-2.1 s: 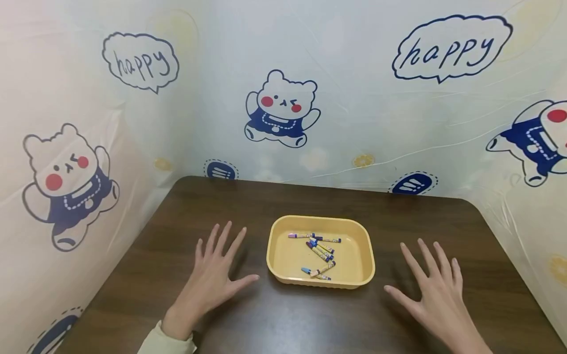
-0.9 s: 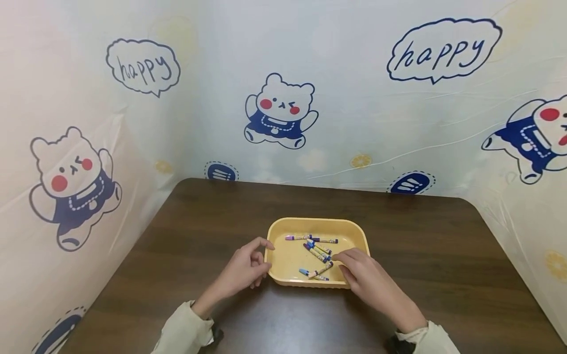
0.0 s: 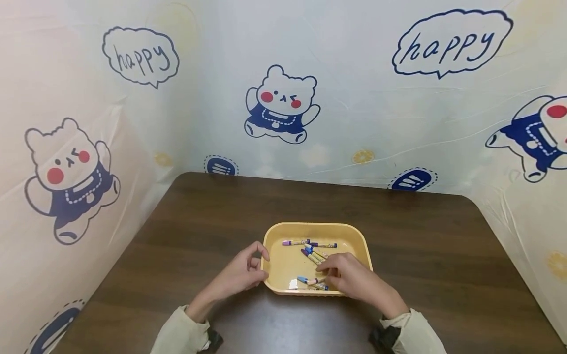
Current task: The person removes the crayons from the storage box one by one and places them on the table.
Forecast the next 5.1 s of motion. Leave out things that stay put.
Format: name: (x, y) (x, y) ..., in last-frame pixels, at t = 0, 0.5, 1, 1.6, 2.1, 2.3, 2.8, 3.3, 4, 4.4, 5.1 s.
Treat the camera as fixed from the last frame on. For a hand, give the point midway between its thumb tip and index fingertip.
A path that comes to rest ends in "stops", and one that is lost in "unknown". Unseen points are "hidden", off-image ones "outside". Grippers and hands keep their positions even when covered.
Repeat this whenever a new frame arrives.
pale peach crayon: (319, 278) (323, 286) (328, 287) (338, 269) (353, 270) (376, 259) (392, 269) (394, 278) stops
right hand: (314, 277) (321, 288) (326, 288) (329, 270) (347, 269) (369, 261) (387, 271) (389, 282) (394, 269) (362, 272) (307, 281)

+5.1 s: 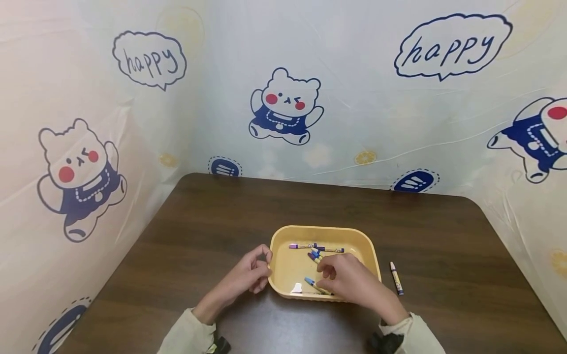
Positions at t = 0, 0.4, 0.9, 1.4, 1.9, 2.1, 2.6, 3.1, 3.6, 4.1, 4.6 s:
light blue crayon: (318, 286) (317, 285) (317, 286) (318, 283) (321, 273) (325, 265) (336, 255) (359, 253) (389, 260) (408, 270) (402, 277)
right hand: (311, 279) (307, 288) (309, 288) (311, 285) (314, 275) (318, 268) (326, 259) (350, 251) (380, 257) (400, 269) (396, 275)

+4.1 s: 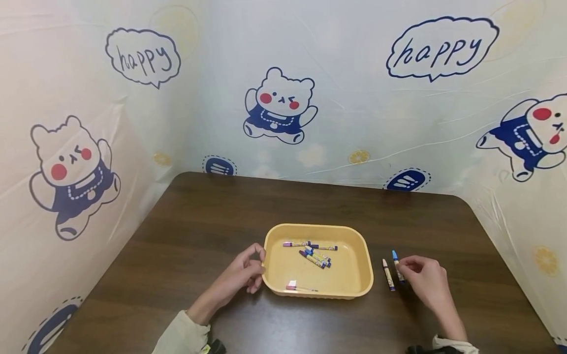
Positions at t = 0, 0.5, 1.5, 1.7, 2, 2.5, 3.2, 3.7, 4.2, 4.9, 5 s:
light blue crayon: (399, 266) (392, 273) (390, 274) stops
pink crayon: (303, 289) (303, 289) (303, 289) (303, 289) (303, 289) (303, 289) (303, 289) (303, 291) (313, 284) (328, 252) (328, 251)
right hand: (391, 266) (387, 272) (384, 276) (383, 272) (374, 263) (339, 260) (298, 279) (296, 290) (306, 284) (320, 257) (321, 254)

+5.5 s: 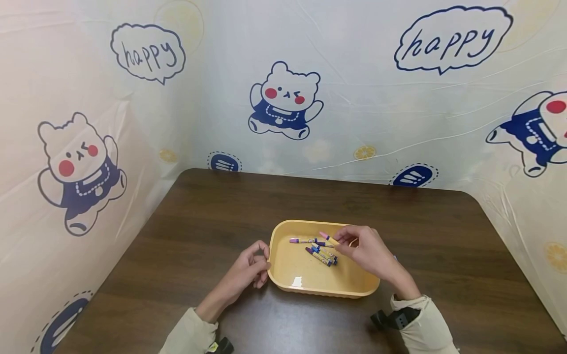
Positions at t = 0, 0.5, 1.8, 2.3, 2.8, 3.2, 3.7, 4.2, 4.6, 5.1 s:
pink crayon: (336, 243) (338, 241) (326, 276) (324, 274) (334, 249) (352, 244) (377, 247) (406, 256) (406, 268) (403, 270)
right hand: (328, 246) (328, 245) (320, 280) (320, 276) (326, 253) (342, 245) (369, 249) (398, 257) (399, 269) (391, 273)

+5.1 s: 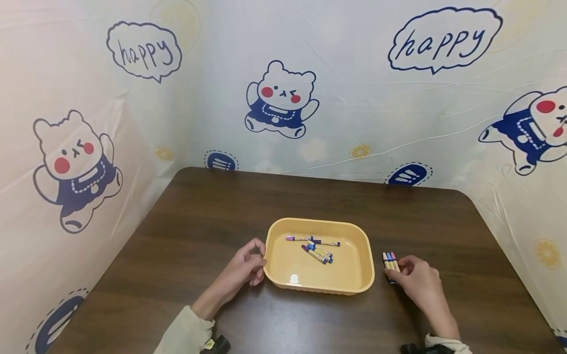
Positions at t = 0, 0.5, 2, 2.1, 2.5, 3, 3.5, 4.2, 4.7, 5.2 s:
right hand: (386, 270) (385, 275) (337, 240) (330, 238) (314, 242) (318, 251) (318, 251) (327, 253) (321, 247) (321, 241)

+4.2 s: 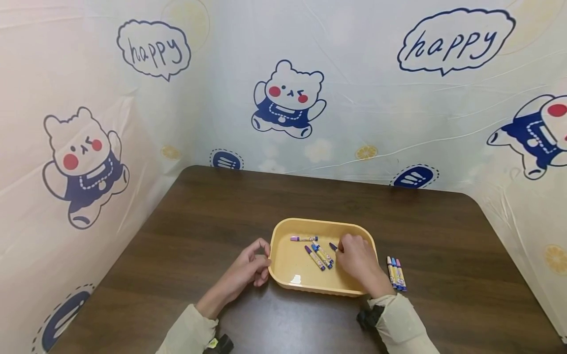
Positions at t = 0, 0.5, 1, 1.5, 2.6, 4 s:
dark indigo crayon: (338, 251) (335, 247) (337, 240) (352, 240) (399, 256) (406, 274)
right hand: (332, 254) (326, 248) (327, 241) (342, 241) (390, 253) (398, 272)

